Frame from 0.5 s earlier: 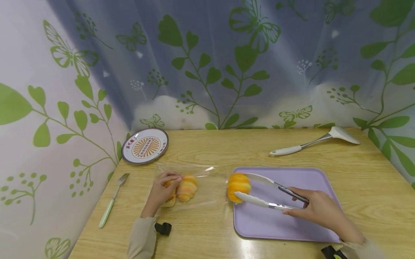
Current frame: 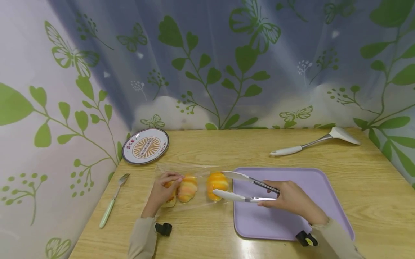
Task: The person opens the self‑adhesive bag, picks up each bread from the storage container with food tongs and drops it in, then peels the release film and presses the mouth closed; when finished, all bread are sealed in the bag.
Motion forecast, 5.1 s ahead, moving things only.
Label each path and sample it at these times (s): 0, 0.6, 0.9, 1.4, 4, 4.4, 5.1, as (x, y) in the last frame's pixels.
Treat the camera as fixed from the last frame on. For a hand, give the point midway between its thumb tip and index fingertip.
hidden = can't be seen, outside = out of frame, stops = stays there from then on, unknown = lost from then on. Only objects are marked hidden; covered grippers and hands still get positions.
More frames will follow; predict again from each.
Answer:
metal tongs with white tips: (250, 189) (234, 187) (235, 190) (248, 191) (375, 198) (376, 202) (376, 202)
plump orange striped bread roll: (218, 186) (204, 187) stops
left hand: (184, 177) (184, 178) (184, 178) (184, 178) (188, 162) (206, 156) (210, 161)
right hand: (258, 189) (243, 188) (244, 189) (256, 190) (338, 179) (250, 190) (213, 200)

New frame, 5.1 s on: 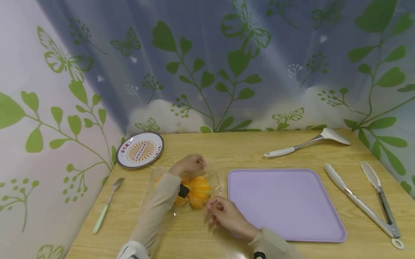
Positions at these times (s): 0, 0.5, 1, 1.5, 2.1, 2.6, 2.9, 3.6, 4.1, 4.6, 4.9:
plump orange striped bread roll: (199, 191) (201, 164) (205, 160) (205, 162) (208, 160) (204, 159) (204, 159) (202, 162) (202, 162) (200, 160) (201, 165)
orange striped croissant: (182, 194) (191, 177) (204, 174) (203, 174) (201, 175) (198, 174) (199, 174) (198, 177) (199, 175) (197, 175) (197, 181)
golden brown croissant: hidden (191, 198) (205, 181) (204, 181) (203, 186) (200, 188) (200, 187) (199, 188) (199, 190) (200, 185) (199, 194)
clear self-adhesive plastic bag: (191, 190) (197, 175) (204, 166) (203, 167) (203, 170) (202, 170) (201, 169) (201, 169) (201, 167) (200, 163) (200, 170)
left hand: (205, 163) (183, 139) (173, 145) (173, 146) (177, 151) (174, 149) (172, 147) (171, 147) (178, 140) (166, 147) (167, 148)
right hand: (208, 202) (225, 169) (226, 148) (224, 147) (221, 147) (220, 147) (219, 146) (222, 142) (219, 142) (230, 141) (231, 146)

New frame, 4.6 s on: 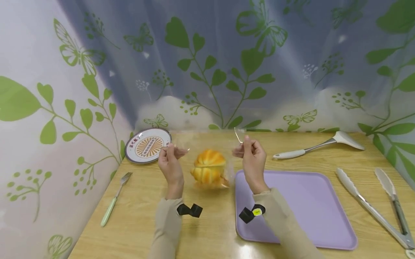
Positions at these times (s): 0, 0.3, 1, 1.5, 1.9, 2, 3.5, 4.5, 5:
plump orange striped bread roll: (210, 159) (210, 164) (211, 164) (205, 167) (204, 166) (205, 166) (209, 165) (204, 165) (193, 162)
orange striped croissant: (207, 174) (206, 179) (207, 179) (205, 181) (206, 181) (207, 181) (207, 181) (199, 179) (189, 177)
golden brown croissant: (211, 184) (209, 193) (209, 193) (208, 194) (209, 194) (209, 194) (208, 196) (201, 194) (192, 191)
clear self-adhesive plastic bag: (209, 162) (209, 169) (210, 167) (212, 172) (211, 172) (211, 172) (210, 172) (204, 169) (193, 168)
thin release film strip: hidden hidden hidden hidden hidden hidden hidden (244, 132) (275, 132)
left hand: (176, 145) (177, 145) (183, 138) (191, 140) (194, 140) (194, 141) (196, 145) (184, 144) (170, 143)
right hand: (240, 141) (241, 146) (221, 141) (196, 136) (197, 135) (198, 135) (203, 135) (258, 127) (294, 126)

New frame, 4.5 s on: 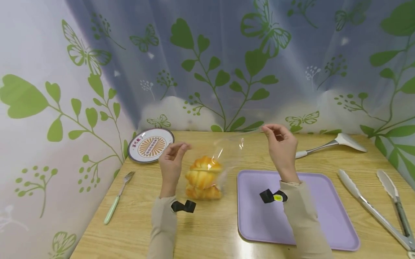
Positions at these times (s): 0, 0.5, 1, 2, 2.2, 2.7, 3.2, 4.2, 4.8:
plump orange striped bread roll: (207, 164) (196, 162) (193, 161) (194, 161) (194, 160) (194, 161) (194, 162) stops
orange striped croissant: (202, 178) (192, 176) (190, 176) (190, 175) (190, 175) (190, 175) (191, 176) (194, 177) (194, 179)
golden brown croissant: (204, 193) (195, 191) (193, 189) (193, 190) (193, 189) (193, 189) (194, 190) (197, 190) (197, 191)
clear self-adhesive plastic bag: (207, 168) (197, 167) (194, 166) (195, 166) (194, 166) (195, 166) (196, 167) (198, 168) (197, 171)
thin release film strip: (248, 132) (279, 132) (280, 149) (222, 227) (221, 227) stops
left hand: (187, 143) (174, 142) (170, 142) (172, 142) (172, 142) (172, 142) (167, 142) (164, 144) (161, 148)
right hand: (261, 127) (297, 126) (281, 139) (221, 196) (220, 190) (227, 154) (223, 142) (227, 141) (226, 147)

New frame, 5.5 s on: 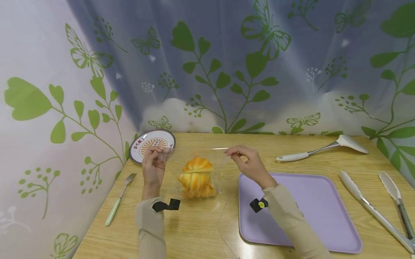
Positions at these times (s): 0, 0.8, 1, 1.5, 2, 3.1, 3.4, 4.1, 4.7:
left hand: (161, 151) (164, 146) (171, 147) (182, 152) (183, 153) (184, 151) (187, 153) (177, 150) unknown
right hand: (227, 154) (222, 149) (218, 150) (190, 155) (199, 159) (218, 157) (211, 158) (225, 151) unknown

